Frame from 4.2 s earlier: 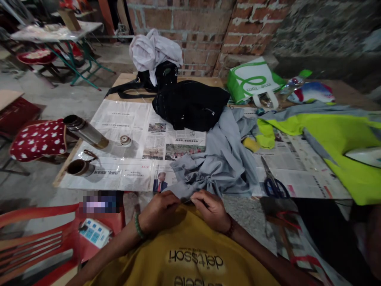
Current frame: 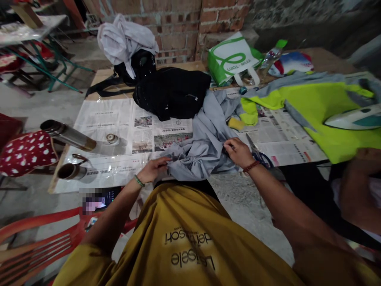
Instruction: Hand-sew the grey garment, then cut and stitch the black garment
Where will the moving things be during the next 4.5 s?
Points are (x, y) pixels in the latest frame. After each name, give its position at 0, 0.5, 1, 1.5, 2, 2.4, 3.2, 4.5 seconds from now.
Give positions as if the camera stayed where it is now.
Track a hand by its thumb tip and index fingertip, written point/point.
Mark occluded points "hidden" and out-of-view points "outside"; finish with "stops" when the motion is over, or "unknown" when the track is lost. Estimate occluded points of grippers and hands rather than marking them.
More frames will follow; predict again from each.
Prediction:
grey garment: (202, 143) (199, 141) (199, 142) (198, 139) (200, 129) (196, 134) (196, 137) (192, 121)
left hand: (169, 169)/(172, 162) (158, 143)/(162, 139) (141, 149)/(141, 149) (169, 156)/(167, 149) (147, 109)/(145, 104) (166, 145)/(168, 143) (155, 167)/(158, 163) (157, 152)/(157, 145)
right hand: (225, 145)/(223, 147) (215, 144)/(213, 148) (220, 138)/(219, 139) (203, 144)/(201, 139) (205, 98)/(203, 95) (208, 151)/(209, 147) (209, 165)/(203, 165) (191, 147)/(193, 138)

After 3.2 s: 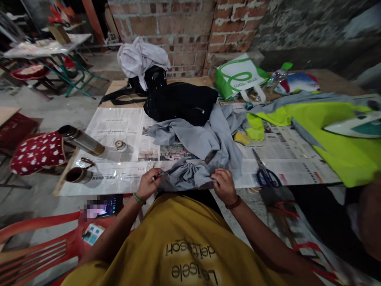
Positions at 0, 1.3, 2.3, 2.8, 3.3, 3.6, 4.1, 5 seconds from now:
grey garment: (202, 149) (198, 132) (186, 129) (184, 130) (183, 128) (186, 135) (196, 146) (197, 142)
left hand: (160, 177)/(164, 173) (162, 162)/(163, 154) (164, 162)/(166, 158) (164, 163)/(167, 158) (164, 163)/(166, 158) (163, 163)/(166, 158) (160, 144)/(161, 139) (172, 158)/(176, 156)
right hand: (215, 180)/(209, 178) (196, 159)/(199, 149) (190, 105)/(193, 108) (191, 105)/(190, 99) (181, 128)/(185, 116) (205, 150)/(198, 149) (242, 169)/(232, 162) (214, 163)/(208, 155)

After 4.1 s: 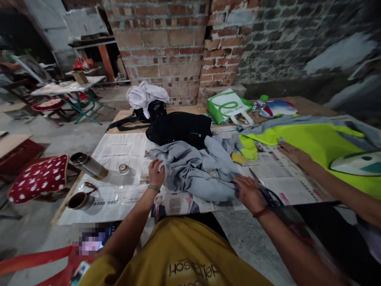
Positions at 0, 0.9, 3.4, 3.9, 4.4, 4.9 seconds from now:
grey garment: (195, 167) (196, 164) (182, 153) (182, 153) (182, 153) (180, 144)
black garment with white stripes: (180, 129) (180, 129) (123, 164) (192, 181) (193, 190) (197, 172)
left hand: (161, 166)/(162, 161) (173, 180)/(176, 178) unknown
right hand: (240, 189)/(230, 182) (213, 184)/(206, 176) (209, 82)/(199, 83) unknown

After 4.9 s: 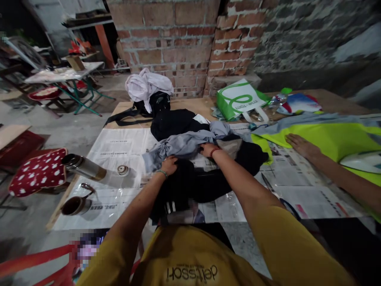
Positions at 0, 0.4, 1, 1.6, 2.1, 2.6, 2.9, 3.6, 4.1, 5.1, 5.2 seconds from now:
black garment with white stripes: (202, 176) (202, 176) (200, 175) (209, 173) (207, 173) (208, 176) (205, 182) (202, 180) (205, 183) (210, 184) (210, 183)
left hand: (176, 165)/(179, 162) (167, 155)/(170, 152) (164, 178)/(168, 171) (148, 208)/(150, 210) unknown
right hand: (200, 152)/(199, 146) (197, 150)/(196, 142) (250, 158)/(243, 150) (232, 182)/(227, 172) (226, 190)/(222, 185) (236, 201)/(237, 200) (233, 211)/(231, 202) (220, 200)/(214, 191) (231, 204)/(227, 199) (234, 206)/(233, 201) (233, 206)/(234, 201)

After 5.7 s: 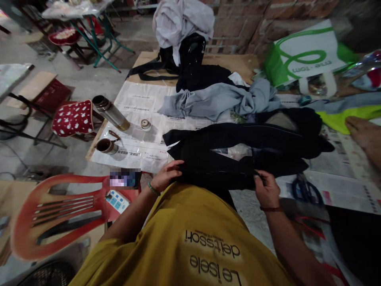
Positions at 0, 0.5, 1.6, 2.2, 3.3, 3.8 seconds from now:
black garment with white stripes: (232, 151) (233, 153) (239, 141) (240, 139) (242, 149) (242, 148)
left hand: (181, 174)/(184, 163) (182, 175)/(181, 172) (172, 145)/(170, 144) (183, 154)/(183, 152) (223, 173)/(227, 158) (201, 151)/(201, 149)
right hand: (255, 175)/(255, 171) (255, 176)/(255, 172) (258, 153)/(254, 151) (264, 149)/(261, 146) (275, 173)/(270, 171) (282, 162)/(276, 162)

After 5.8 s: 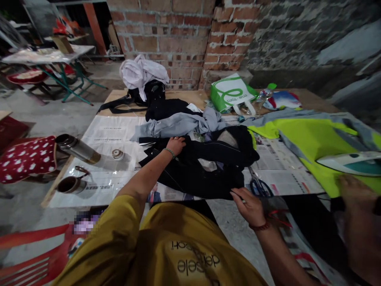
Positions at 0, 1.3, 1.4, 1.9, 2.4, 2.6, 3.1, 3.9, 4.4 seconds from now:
black garment with white stripes: (201, 164) (200, 164) (201, 164) (193, 165) (196, 164) (196, 163) (193, 164) (192, 163) (189, 163)
left hand: (181, 145)/(184, 145) (158, 163)/(163, 162) (159, 164)/(163, 164) (136, 161)/(141, 161) (134, 173)/(140, 173) (133, 167)/(140, 164) (143, 170)/(148, 162) (191, 179)/(191, 180) (190, 179)/(190, 180)
right hand: (231, 193)/(227, 191) (230, 183)/(230, 181) (230, 183)/(229, 181) (232, 178)/(230, 175) (218, 167)/(218, 164) (217, 165)/(217, 162) (210, 177)/(207, 177) (207, 174)/(204, 171) (263, 190)/(261, 187)

